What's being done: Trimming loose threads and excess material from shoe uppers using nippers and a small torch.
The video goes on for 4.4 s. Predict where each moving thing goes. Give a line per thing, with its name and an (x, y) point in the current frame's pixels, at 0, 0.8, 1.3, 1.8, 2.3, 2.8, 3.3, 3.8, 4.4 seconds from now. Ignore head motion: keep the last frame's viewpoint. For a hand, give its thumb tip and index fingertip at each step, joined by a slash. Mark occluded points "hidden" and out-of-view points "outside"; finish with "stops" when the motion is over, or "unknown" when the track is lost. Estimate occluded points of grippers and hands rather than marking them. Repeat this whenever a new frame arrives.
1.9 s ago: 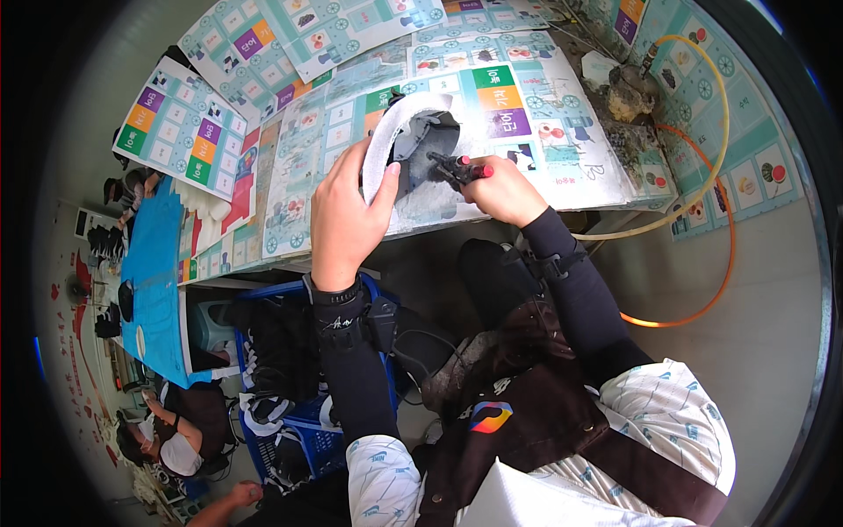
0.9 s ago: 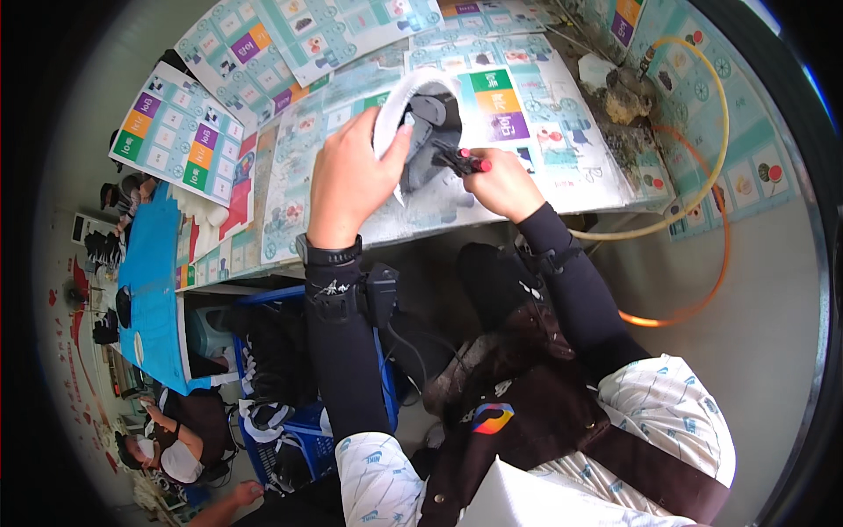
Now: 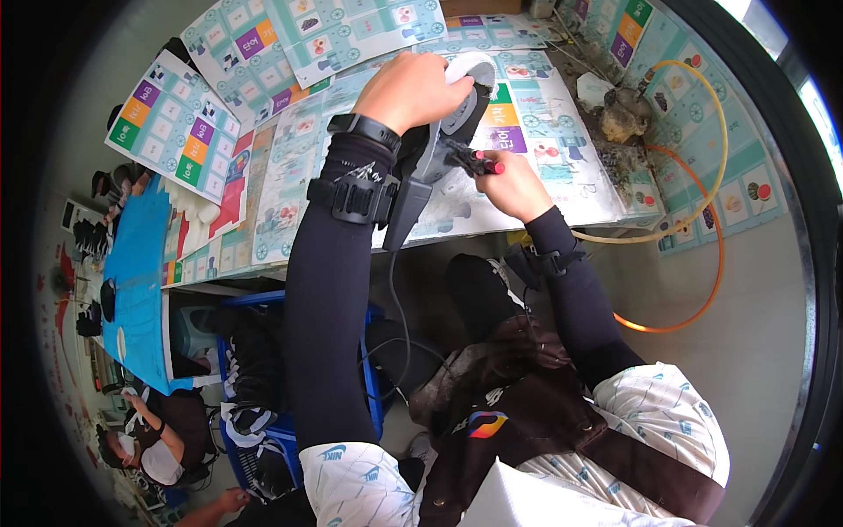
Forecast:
black spray gun with red knobs: (474, 162) (496, 158) (491, 161) (486, 164) (490, 164) (486, 167) (462, 187) (497, 154) (470, 180)
black shoe upper with white lining: (454, 112) (469, 105) (469, 105) (463, 113) (457, 120) (452, 127) (449, 132) stops
left hand: (469, 78)/(443, 74) (494, 68)/(455, 72) (495, 72)/(460, 68) (485, 77)/(450, 74) (477, 81)/(444, 75) (473, 87)/(445, 80) (466, 93)/(437, 87) stops
right hand: (486, 169)/(480, 168) (506, 170)/(499, 162) (503, 176)/(498, 168) (497, 180)/(491, 169) (501, 179)/(496, 172) (498, 181)/(494, 179) (472, 205)/(471, 201) (505, 168)/(502, 169) (486, 189)/(480, 188)

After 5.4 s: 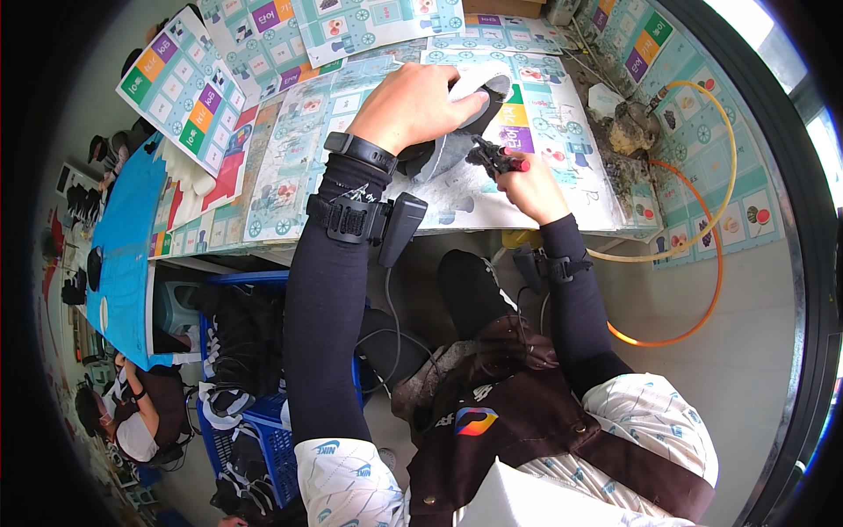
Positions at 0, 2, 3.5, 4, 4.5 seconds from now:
black spray gun with red knobs: (495, 158) (529, 151) (541, 227) (541, 227) (526, 206)
black shoe upper with white lining: (457, 125) (211, 300) hidden hidden hidden
left hand: (480, 95)/(456, 81) (193, 341)/(205, 340) (226, 431)/(209, 435) (401, 332)/(405, 308) (368, 338)/(368, 324)
right hand: (502, 175)/(500, 173) (534, 158)/(539, 140) (335, 489)/(306, 499) unknown

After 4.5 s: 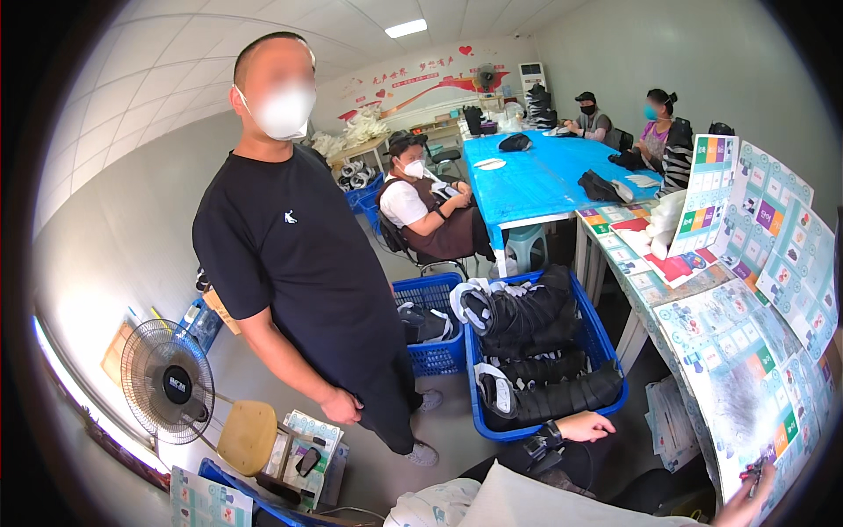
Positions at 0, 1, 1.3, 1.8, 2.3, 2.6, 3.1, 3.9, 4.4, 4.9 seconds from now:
black shoe upper with white lining: (502, 394) (500, 393) (498, 391) (478, 382) (592, 359) (634, 412) (643, 429) (639, 434) (716, 412) (736, 416)
left hand: (605, 432)/(613, 428) (517, 422)/(514, 421) (510, 411)/(508, 407) (483, 404)/(477, 399) (611, 380)/(607, 379) (621, 418)/(633, 382) (606, 441)/(616, 428) (616, 419)/(616, 423) (644, 393)/(652, 369) (679, 328)/(690, 331)
right hand: (747, 470)/(762, 456) (612, 405)/(614, 402) (768, 400)/(715, 450) (686, 375)/(667, 362) (594, 408)/(628, 371) (655, 439)/(672, 407) (629, 462)/(640, 448) (629, 454)/(649, 423) (727, 446)/(751, 424) (755, 440)/(763, 431)

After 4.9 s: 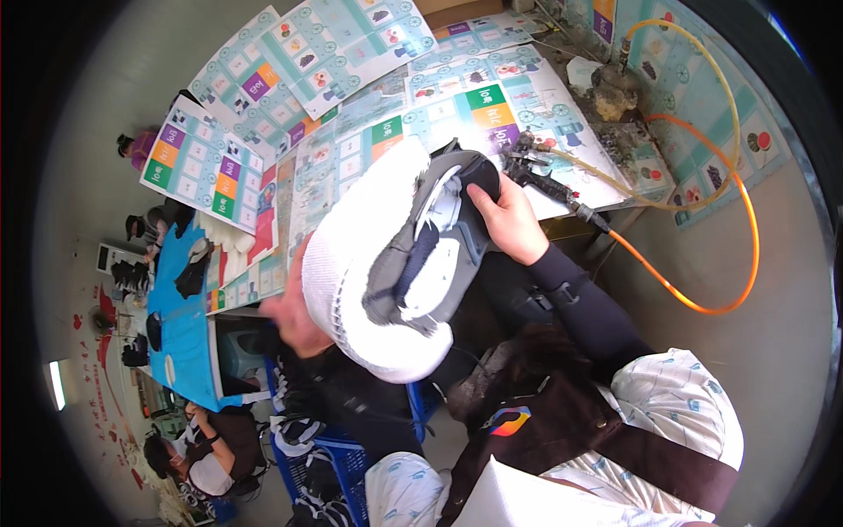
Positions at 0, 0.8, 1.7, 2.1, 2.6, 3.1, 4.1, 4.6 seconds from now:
black spray gun with red knobs: (523, 162) (523, 162) (515, 168) (492, 179) (492, 179) (484, 171) (474, 180) (473, 183)
black shoe upper with white lining: (402, 257) (399, 218) (456, 139) (448, 144) (445, 148) (439, 151) (433, 161) (436, 165)
left hand: (300, 292)/(310, 267) (297, 251)/(313, 224) (438, 122)/(430, 114) (438, 132)/(429, 124) (439, 132)/(425, 126) (431, 137)/(415, 137) (421, 143)/(408, 143) (411, 148)/(401, 152)
right hand: (464, 190)/(458, 172) (483, 190)/(480, 170) (532, 185)/(524, 164) (501, 198)/(499, 191) (505, 192)/(508, 195) (497, 185)/(499, 186) (491, 188)/(494, 191) (496, 192)/(496, 205)

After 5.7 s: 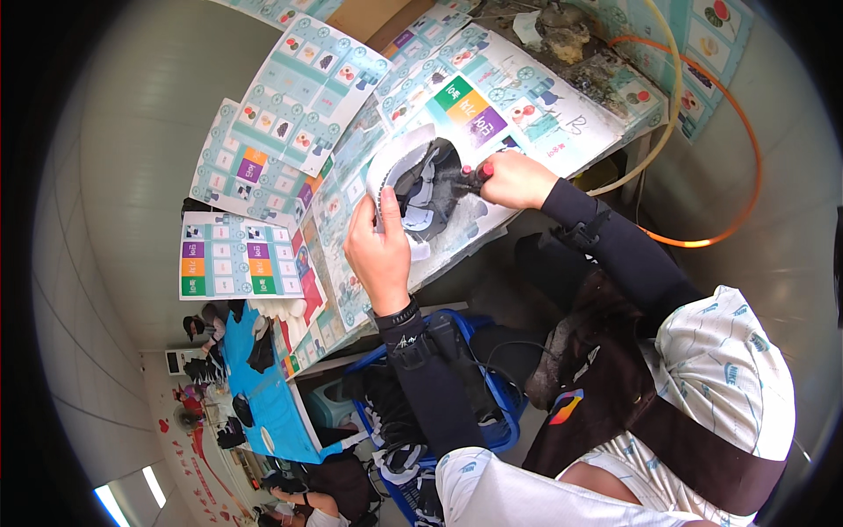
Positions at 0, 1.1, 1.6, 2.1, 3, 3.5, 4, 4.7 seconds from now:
black spray gun with red knobs: (470, 179) (482, 173) (458, 166) (468, 159) (474, 147) (477, 161) (480, 163) (474, 177)
black shoe upper with white lining: (415, 187) (427, 180) (410, 157) (411, 146) (409, 145) (410, 148) (409, 151) (409, 156)
left hand: (384, 191)/(382, 195) (389, 181)/(384, 191) (392, 132)/(385, 152) (401, 115)/(392, 137) (401, 115)/(392, 136) (402, 121)/(392, 140) (401, 127)/(393, 147) (403, 131)/(394, 151)
right hand: (483, 184)/(490, 192) (487, 183)/(493, 189) (478, 163)/(471, 157) (487, 161)/(476, 147) (495, 152)/(489, 140) (498, 159)/(491, 148) (501, 165)/(491, 149) (497, 180)/(489, 172)

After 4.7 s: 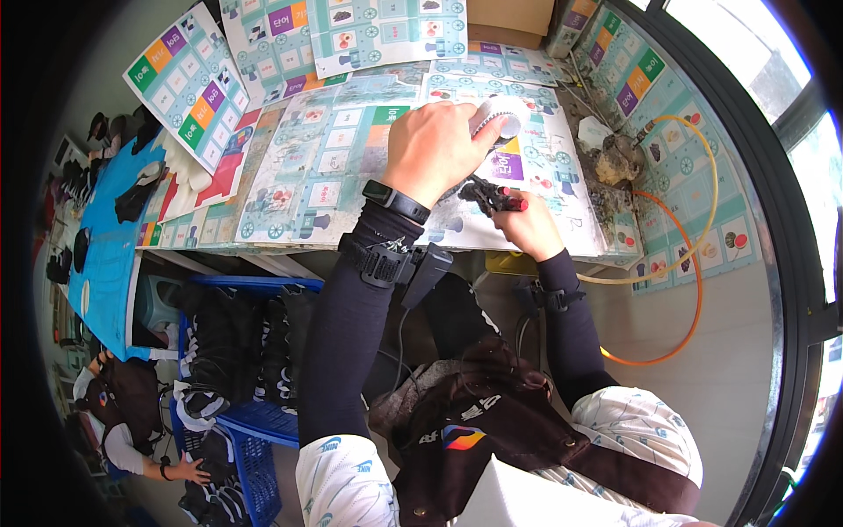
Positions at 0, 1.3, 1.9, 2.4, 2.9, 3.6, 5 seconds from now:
black spray gun with red knobs: (489, 196) (486, 199) (477, 194) (496, 191) (525, 196) stops
black shoe upper with white lining: (479, 138) (477, 140) (467, 147) (439, 154) (256, 338) hidden hidden
black shoe upper with white lining: hidden hidden hidden hidden hidden (327, 387) (338, 341)
left hand: (504, 119)/(467, 122) (499, 124)/(463, 128) (482, 122)/(451, 125) (423, 128)/(403, 131) (250, 383)/(240, 376) (330, 387)/(331, 397) (317, 399)/(303, 391)
right hand: (499, 213)/(493, 201) (500, 213)/(494, 201) (496, 201)/(490, 195) (499, 213)/(496, 203) (529, 208)/(527, 175) (455, 266)/(442, 252) (371, 323)/(345, 292)

